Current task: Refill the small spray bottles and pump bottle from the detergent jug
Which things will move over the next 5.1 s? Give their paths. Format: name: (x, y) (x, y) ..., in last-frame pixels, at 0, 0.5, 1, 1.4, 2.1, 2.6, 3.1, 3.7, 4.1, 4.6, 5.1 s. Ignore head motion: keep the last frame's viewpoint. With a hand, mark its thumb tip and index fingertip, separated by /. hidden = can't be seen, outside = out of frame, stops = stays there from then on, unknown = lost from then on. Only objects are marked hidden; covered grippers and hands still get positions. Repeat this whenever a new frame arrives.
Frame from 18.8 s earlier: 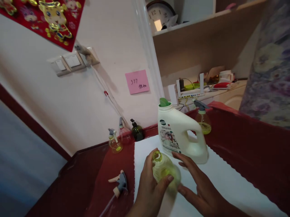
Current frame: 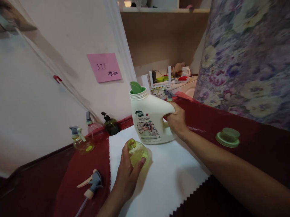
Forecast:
grey trigger spray head with tube: (94, 183) (94, 183) (94, 183) (94, 183) (94, 183) (95, 186) (87, 178) (8, 115) (89, 103) (123, 132) (126, 135)
left hand: (141, 155)/(131, 141) (141, 155)/(130, 140) (141, 152)/(131, 139) (140, 154)/(131, 139) (139, 176)/(124, 147) (92, 195)/(90, 189) (84, 187)/(85, 183) outside/(36, 122) (88, 110)/(97, 108) (125, 137)/(126, 134) (129, 142)/(129, 136)
right hand: (163, 110)/(162, 107) (162, 115)/(165, 107) (164, 134)/(158, 133) (153, 149)/(147, 140) (146, 165)/(139, 144) (146, 164)/(139, 144) (144, 164)/(141, 142) (145, 159)/(140, 143) stops

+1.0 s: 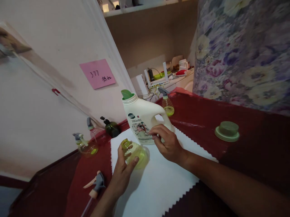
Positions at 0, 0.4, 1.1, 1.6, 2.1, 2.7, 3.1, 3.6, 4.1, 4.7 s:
ribbed yellow-green spray bottle: (135, 154) (135, 155) (135, 160) (136, 159) (136, 158) (135, 158) (134, 158) (135, 158) (136, 158) (133, 160)
grey trigger spray head with tube: (98, 183) (98, 183) (98, 183) (99, 186) (90, 180) (3, 137) (76, 115) (118, 136) (121, 139) (120, 145)
left hand: (136, 153)/(128, 141) (136, 155)/(127, 141) (136, 177)/(122, 150) (96, 195)/(94, 189) (87, 189)/(89, 185) outside/(27, 139) (71, 123)/(84, 119) (119, 141)/(121, 137) (122, 146)/(124, 140) (124, 145)/(127, 141)
right hand: (156, 135)/(150, 135) (147, 150)/(141, 142) (143, 165)/(134, 146) (143, 165)/(134, 146) (141, 165)/(136, 144) (141, 160)/(137, 145) (140, 160)/(137, 145) (140, 161)/(136, 146) (140, 161)/(136, 146) (122, 139)/(110, 141)

